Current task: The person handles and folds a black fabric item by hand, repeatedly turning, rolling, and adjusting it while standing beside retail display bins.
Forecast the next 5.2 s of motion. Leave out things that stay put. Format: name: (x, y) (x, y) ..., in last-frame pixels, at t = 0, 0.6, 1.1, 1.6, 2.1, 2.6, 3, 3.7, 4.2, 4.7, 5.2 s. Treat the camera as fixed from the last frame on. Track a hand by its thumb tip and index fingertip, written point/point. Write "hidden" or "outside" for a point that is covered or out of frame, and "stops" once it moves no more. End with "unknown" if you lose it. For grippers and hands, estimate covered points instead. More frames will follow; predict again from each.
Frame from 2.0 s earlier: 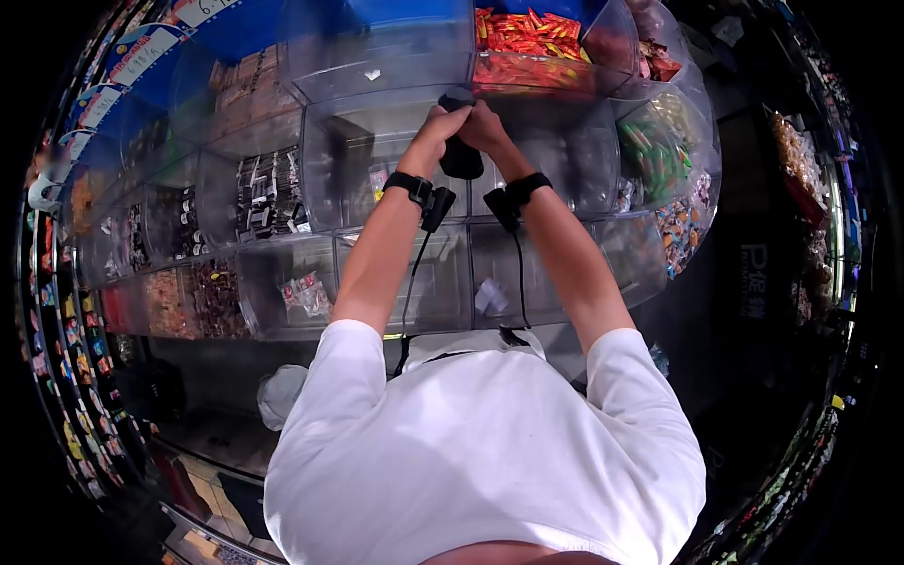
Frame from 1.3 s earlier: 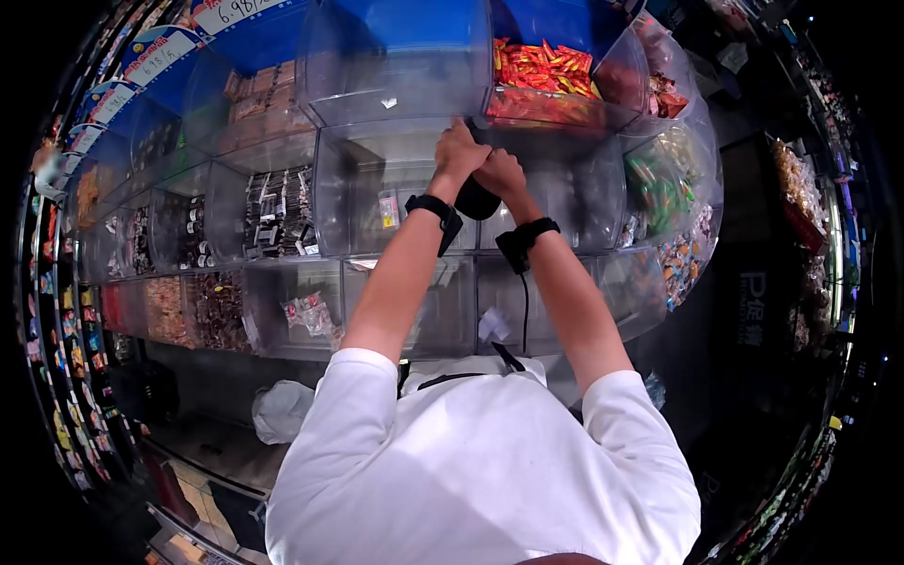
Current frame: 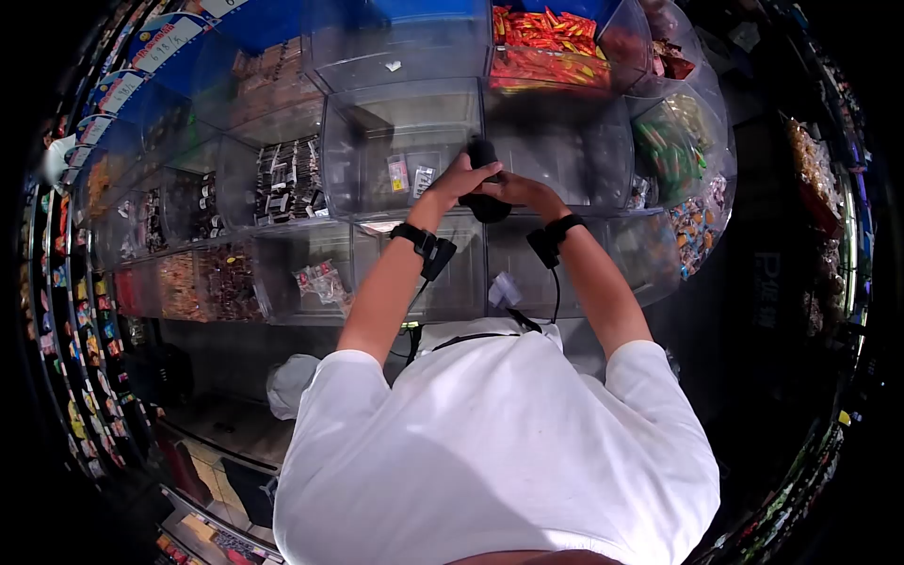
black cloth: (483, 179) (495, 219) (482, 249) (480, 281) (485, 306) (464, 326) (404, 329) (360, 254) (365, 270) (295, 315) (257, 305)
left hand: (499, 162)/(489, 160) (493, 242)/(501, 209) (490, 242)/(471, 239) (485, 282)/(472, 272) (492, 315)/(475, 299) (454, 348)/(443, 338) (399, 345)/(390, 332) (370, 279)/(347, 267) (366, 280)/(352, 272) (292, 341)/(287, 332) (255, 332)/(251, 321)
right hand: (471, 191)/(473, 186) (497, 244)/(501, 218) (483, 259)/(498, 220) (482, 298)/(487, 261) (494, 326)/(497, 308) (464, 337)/(459, 327) (422, 329)/(415, 307) (371, 252)/(371, 230) (360, 258)/(367, 242) (301, 309)/(306, 300) (262, 294)/(267, 288)

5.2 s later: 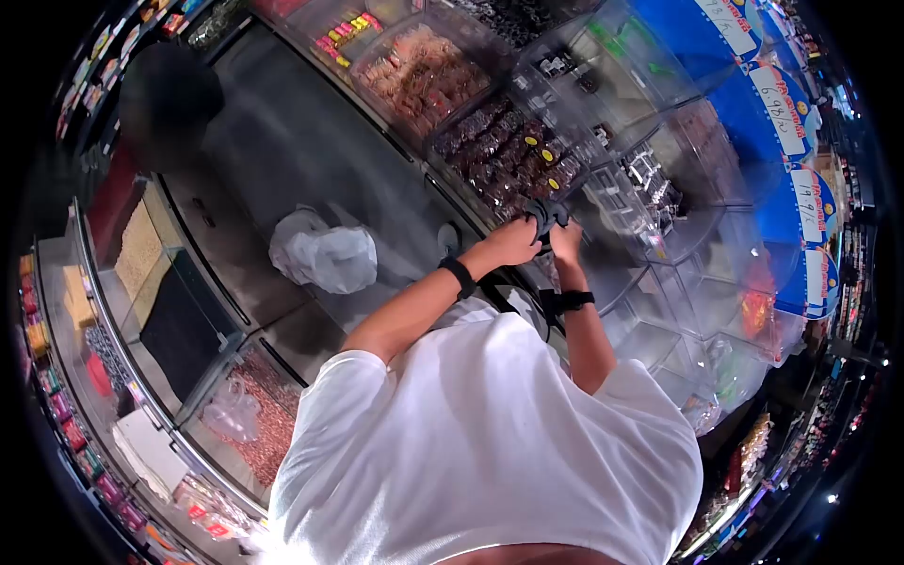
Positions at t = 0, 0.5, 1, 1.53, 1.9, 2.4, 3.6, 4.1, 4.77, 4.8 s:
black cloth: (545, 220) (567, 192) (512, 126) (492, 76) (467, 95) (456, 59) (377, 19) (348, 36) outside outside
left hand: (539, 246)/(528, 226) (557, 203)/(549, 196) (483, 144)/(493, 130) (470, 99)/(480, 85) (450, 117)/(451, 107) (431, 67)/(444, 58) (367, 24)/(365, 26) (331, 41)/(339, 46) (286, 14)/(297, 7) (283, 15)/(294, 7)
right hand: (551, 216)/(552, 214) (579, 194)/(586, 190) (517, 137)/(533, 123) (501, 88)/(509, 77) (482, 106)/(485, 91) (470, 67)/(478, 52) (396, 13)/(400, 2) (356, 33)/(361, 23) (307, 2)/outside (304, 0)/outside

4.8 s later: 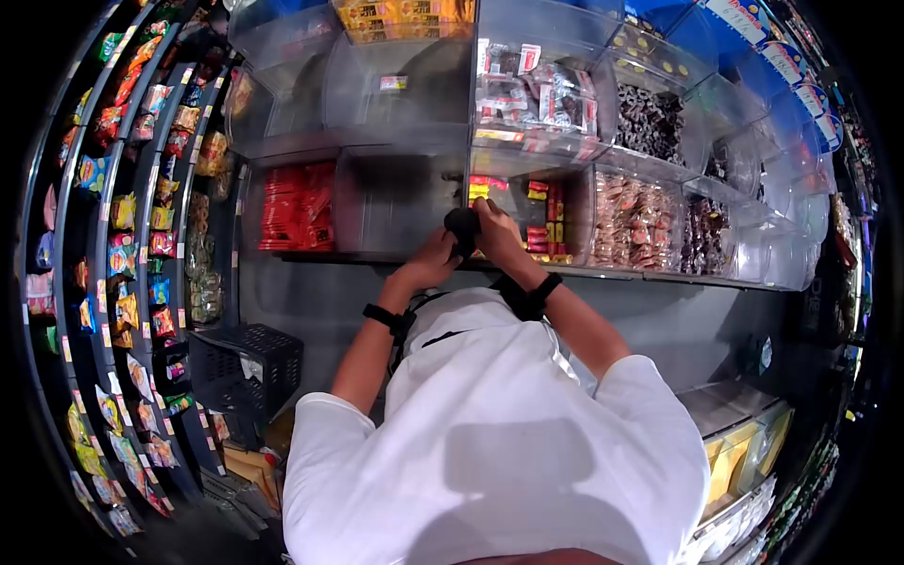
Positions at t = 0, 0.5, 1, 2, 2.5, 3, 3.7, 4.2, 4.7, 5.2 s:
black cloth: (462, 227) (451, 194) (455, 231) (460, 187) (385, 185) (334, 186) (335, 198) (356, 241) (435, 250) (356, 249)
left hand: (460, 260)/(456, 242) (446, 239)/(446, 217) (448, 276)/(442, 274) (449, 173)/(465, 195) (365, 176)/(375, 189) (324, 193)/(321, 185) (326, 225)/(324, 207) (347, 260)/(344, 239) (426, 268)/(428, 241) (342, 265)/(348, 249)
right hand: (478, 229)/(477, 211) (464, 183)/(465, 165) (461, 248)/(454, 213) (465, 188)/(465, 157) (389, 175)/(393, 152) (337, 185)/(332, 170) (333, 213)/(326, 198) (366, 258)/(356, 247) (441, 268)/(428, 250) (368, 257)/(360, 247)

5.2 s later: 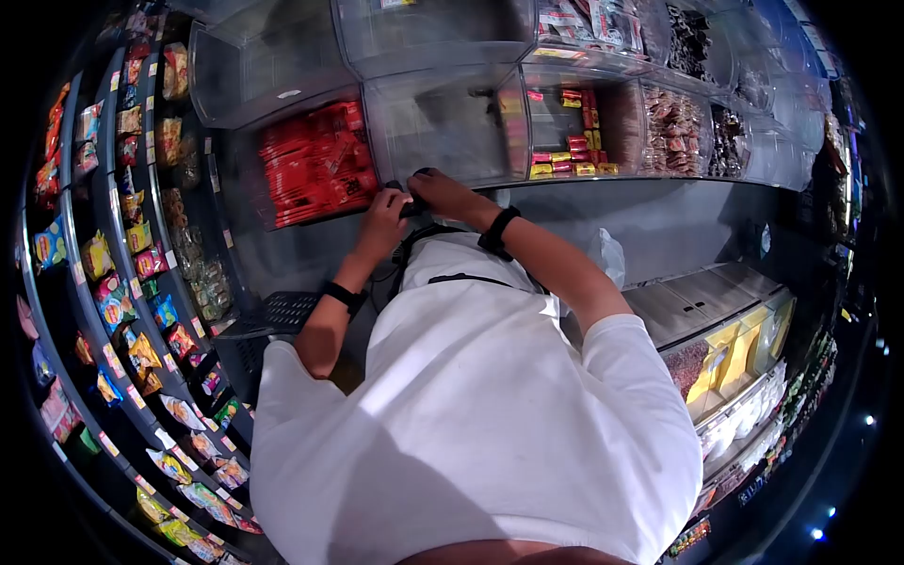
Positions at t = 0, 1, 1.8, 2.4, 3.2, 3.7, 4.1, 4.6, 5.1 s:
black cloth: (412, 196) (434, 195) (525, 39) outside (520, 25) (304, 36) outside outside outside
left hand: (403, 220)/(408, 201) (413, 205)/(417, 187) (499, 65)/(489, 19) (527, 6)/(514, 17) (515, 49)/(503, 41) (301, 49)/(281, 33) (349, 28)/(310, 3) (366, 14)/(351, 3) (361, 20)/outside
right hand: (425, 201)/(413, 192) (453, 191)/(439, 182) (556, 49)/(548, 29) outside (532, 17)/(518, 6) (326, 29)/(307, 7) outside outside outside

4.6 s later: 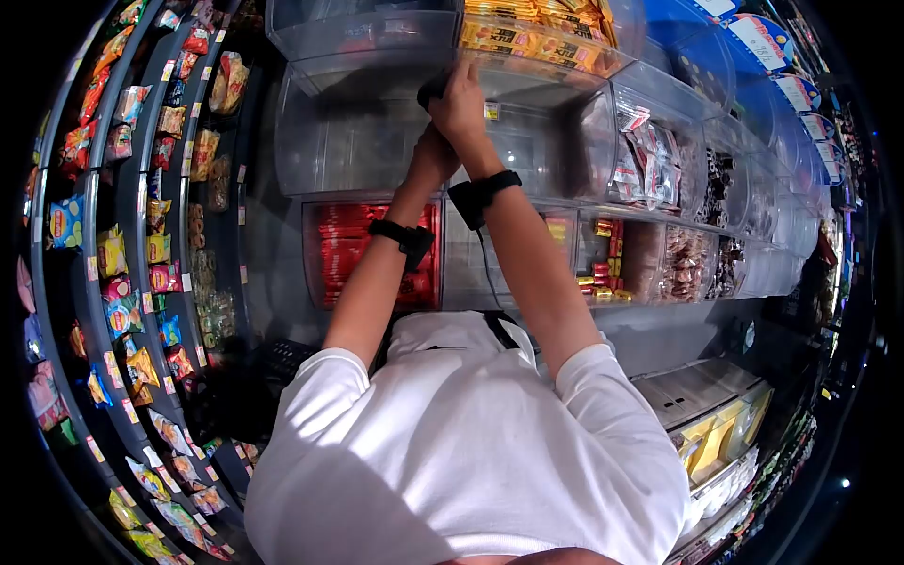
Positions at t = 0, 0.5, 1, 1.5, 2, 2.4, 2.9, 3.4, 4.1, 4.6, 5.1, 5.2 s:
black cloth: (436, 97) (434, 89) (434, 121) (438, 146) (410, 187) (442, 194) (537, 205) (544, 207) (582, 269) (583, 243) (581, 291) (599, 320)
left hand: (471, 141)/(455, 118) (466, 145)/(467, 113) (435, 186)/(435, 154) (420, 175)/(424, 166) (363, 192)/(385, 175) (427, 212)/(422, 188) (539, 217)/(550, 193) (525, 210)/(532, 190) (568, 277)/(582, 259) (572, 253)/(591, 234) (572, 313)/(584, 295) (591, 318)/(593, 300)
right hand: (437, 95)/(451, 70) (438, 86)/(440, 65) (439, 119)/(441, 93) (438, 147)/(437, 121) (425, 208)/(425, 183) (462, 225)/(453, 207) (557, 227)/(558, 212) (563, 225)/(565, 209) (586, 297)/(594, 275) (580, 274)/(588, 260) (584, 322)/(583, 310) (608, 336)/(609, 322)

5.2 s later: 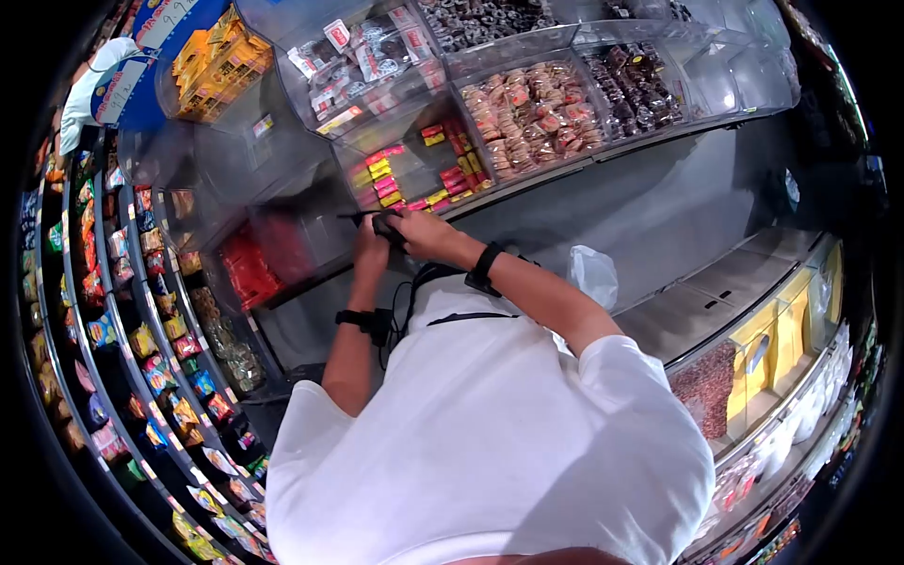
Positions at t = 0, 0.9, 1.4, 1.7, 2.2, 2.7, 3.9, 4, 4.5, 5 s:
black cloth: (387, 229) (457, 104) (490, 140) (554, 166) (600, 67) (620, 93) (610, 13) (618, 11) (683, 14) outside
left hand: (382, 231)/(379, 212) (455, 86)/(442, 93) (488, 126)/(477, 139) (552, 159)/(541, 163) (595, 72)/(584, 71) (610, 76)/(595, 75) (608, 15)/(580, 11) (590, 11)/(571, 5) (578, 8)/(566, 8) (581, 8)/(569, 7)
right hand: (405, 241)/(395, 225) (460, 113)/(464, 75) (506, 150)/(491, 123) (575, 167)/(560, 157) (604, 57)/(598, 42) (604, 68)/(599, 67) (615, 26)/(609, 12) (625, 26)/(620, 13) (687, 27)/(682, 12) outside

